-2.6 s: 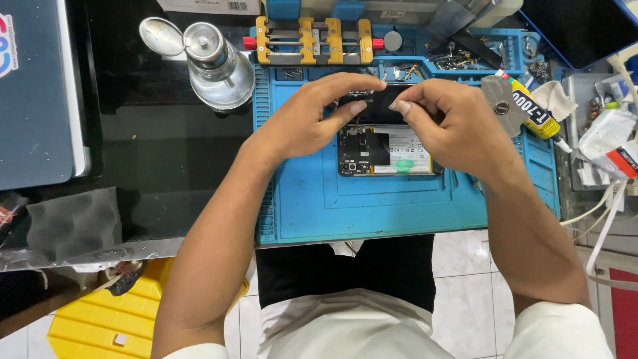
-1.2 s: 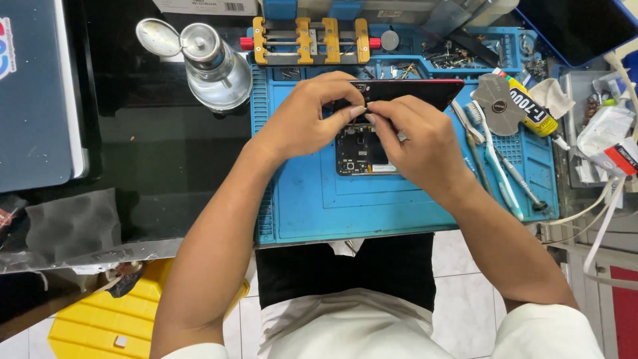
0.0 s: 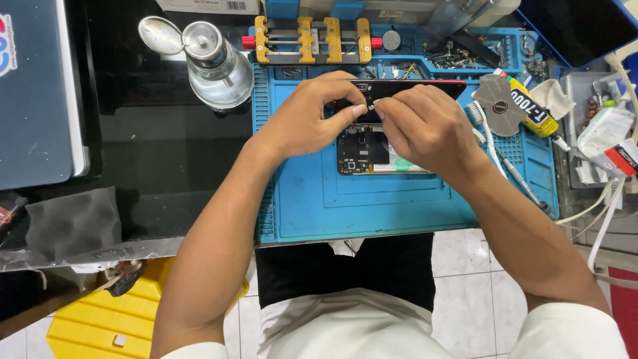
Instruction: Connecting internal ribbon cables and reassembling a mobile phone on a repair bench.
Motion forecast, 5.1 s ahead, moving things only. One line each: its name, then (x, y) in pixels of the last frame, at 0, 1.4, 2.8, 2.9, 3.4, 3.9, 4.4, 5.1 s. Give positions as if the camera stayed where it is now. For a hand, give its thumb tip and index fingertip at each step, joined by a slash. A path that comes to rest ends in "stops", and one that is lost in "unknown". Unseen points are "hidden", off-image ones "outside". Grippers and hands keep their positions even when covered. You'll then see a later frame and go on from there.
left hand: (360, 108)/(367, 113) (341, 99)/(368, 98) (341, 97)/(368, 97) (343, 97)/(367, 100) (342, 104)/(369, 105) (342, 102)/(369, 103) (339, 102)/(368, 103) (353, 106)/(370, 104)
right hand: (381, 107)/(380, 105) (382, 122)/(379, 114) (380, 134)/(380, 137) (386, 136)/(380, 140) (373, 131)/(378, 142) (381, 126)/(379, 126) (372, 128)/(369, 125) (384, 122)/(386, 133)

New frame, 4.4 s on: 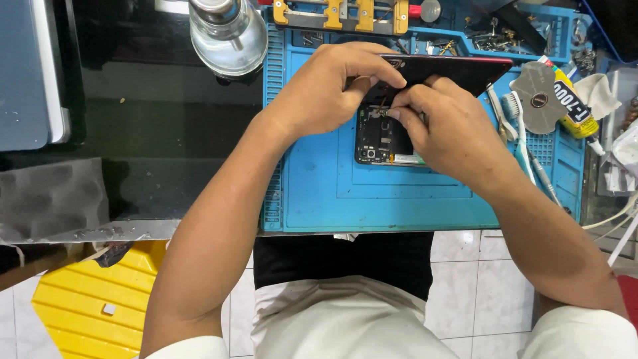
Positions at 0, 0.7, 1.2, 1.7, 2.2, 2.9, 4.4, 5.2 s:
left hand: (368, 80)/(403, 84) (386, 87)/(407, 86) (394, 89)/(403, 93) (392, 80)/(388, 94) (390, 78)/(394, 95) (389, 77)/(399, 94) (384, 78)/(399, 85) (385, 78)/(399, 86)
right hand: (399, 113)/(395, 109) (417, 108)/(417, 121) (407, 87)/(402, 99) (407, 86)/(416, 69) (395, 86)/(396, 85) (390, 84)/(391, 85) (423, 103)/(415, 99) (399, 108)/(386, 109)

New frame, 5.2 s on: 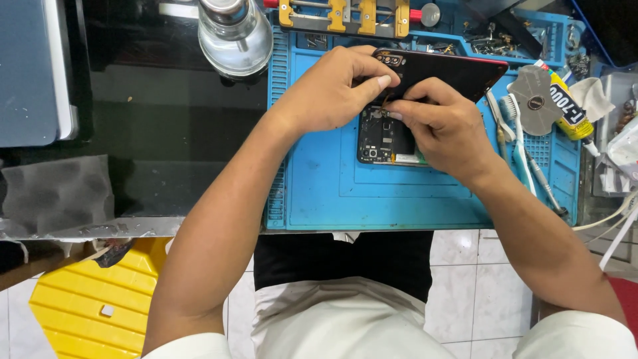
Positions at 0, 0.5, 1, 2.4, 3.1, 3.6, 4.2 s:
right hand: (400, 110)/(388, 110) (399, 110)/(387, 111) (399, 111)/(388, 107) (424, 116)/(400, 111) (420, 117)/(397, 109) (417, 117)/(396, 112) (402, 112)/(397, 107)

